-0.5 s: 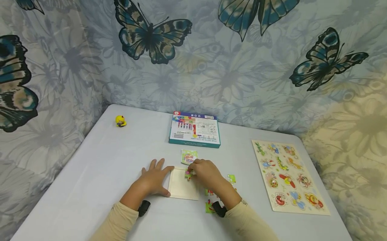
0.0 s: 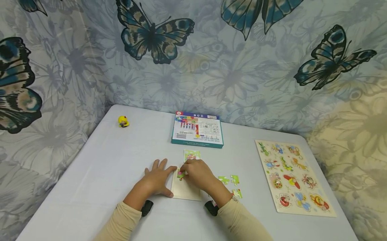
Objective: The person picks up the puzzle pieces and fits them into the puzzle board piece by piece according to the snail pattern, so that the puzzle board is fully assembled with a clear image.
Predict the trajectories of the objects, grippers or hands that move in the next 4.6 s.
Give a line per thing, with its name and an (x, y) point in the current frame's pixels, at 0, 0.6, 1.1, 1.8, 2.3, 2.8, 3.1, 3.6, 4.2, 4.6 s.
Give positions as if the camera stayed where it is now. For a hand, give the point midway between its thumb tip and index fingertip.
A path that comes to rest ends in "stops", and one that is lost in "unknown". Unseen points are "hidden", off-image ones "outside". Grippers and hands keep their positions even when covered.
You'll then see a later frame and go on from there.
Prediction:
green edge puzzle piece: (224, 180) (224, 180) (224, 180) (223, 180) (223, 180) (215, 178) (200, 176) (188, 174) stops
right hand: (187, 175) (186, 175) (189, 175) (226, 179) (228, 182) (220, 179) (206, 176) (193, 176) stops

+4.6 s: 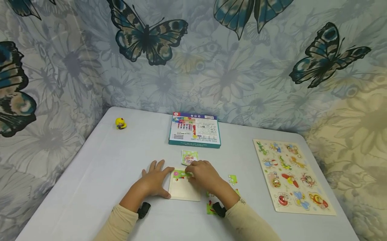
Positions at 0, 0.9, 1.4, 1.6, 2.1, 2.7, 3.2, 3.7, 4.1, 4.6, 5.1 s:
green corner puzzle piece with white spots: (233, 179) (234, 178) (234, 179) (233, 179) (214, 176) (195, 177) stops
right hand: (193, 177) (236, 179) (239, 180) (238, 179) (220, 177) (199, 178) (198, 178) (201, 181) (213, 191) stops

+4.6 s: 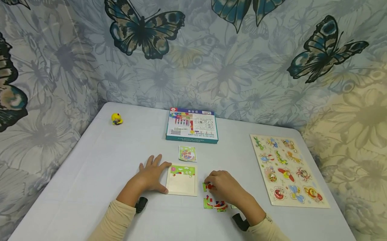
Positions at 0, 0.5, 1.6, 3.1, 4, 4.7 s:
green and red edge puzzle piece: (207, 187) (206, 186) (174, 177) stops
red snail shell center puzzle piece: hidden hidden hidden (217, 188) (218, 189) (210, 184)
right hand: (213, 188) (211, 187) (180, 178) (217, 186) (225, 190) (217, 186)

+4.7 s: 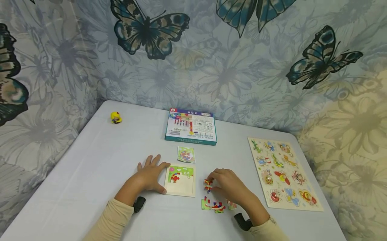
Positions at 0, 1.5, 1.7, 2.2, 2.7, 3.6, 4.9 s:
red snail shell center puzzle piece: (208, 185) (179, 179) stops
green and white edge puzzle piece with red marks: (229, 189) (229, 189) (229, 189) hidden hidden (230, 189) (199, 181)
right hand: (215, 187) (187, 180) (187, 180) (194, 181) (219, 187) (233, 192) (206, 184)

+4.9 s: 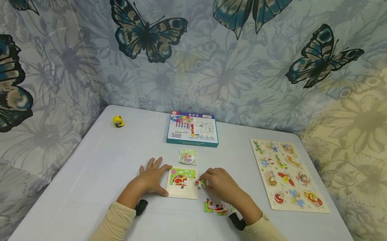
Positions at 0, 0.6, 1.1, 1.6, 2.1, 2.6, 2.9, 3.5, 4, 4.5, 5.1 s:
green and white edge puzzle piece with red marks: (201, 183) (191, 182) stops
green corner puzzle piece with red marks: (208, 206) (208, 206) (208, 206) (208, 206) (208, 206) (207, 207) (207, 207) (202, 203) (176, 189) (173, 189) (173, 189)
right hand: (208, 186) (197, 185) (197, 185) (197, 186) (205, 194) (213, 209) (213, 210) (209, 204) (185, 190) (182, 191) (181, 191)

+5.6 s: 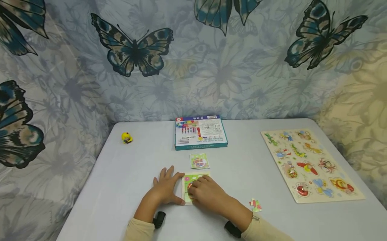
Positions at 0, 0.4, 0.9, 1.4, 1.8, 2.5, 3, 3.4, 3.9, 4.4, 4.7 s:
red and white striped edge puzzle piece: hidden hidden (240, 211) (240, 212) (239, 211) (210, 197) (197, 196) stops
right hand: (198, 199) (231, 206) (247, 214) (246, 213) (245, 214) (217, 199) (204, 196) (202, 198) (202, 198) (204, 199) (223, 200)

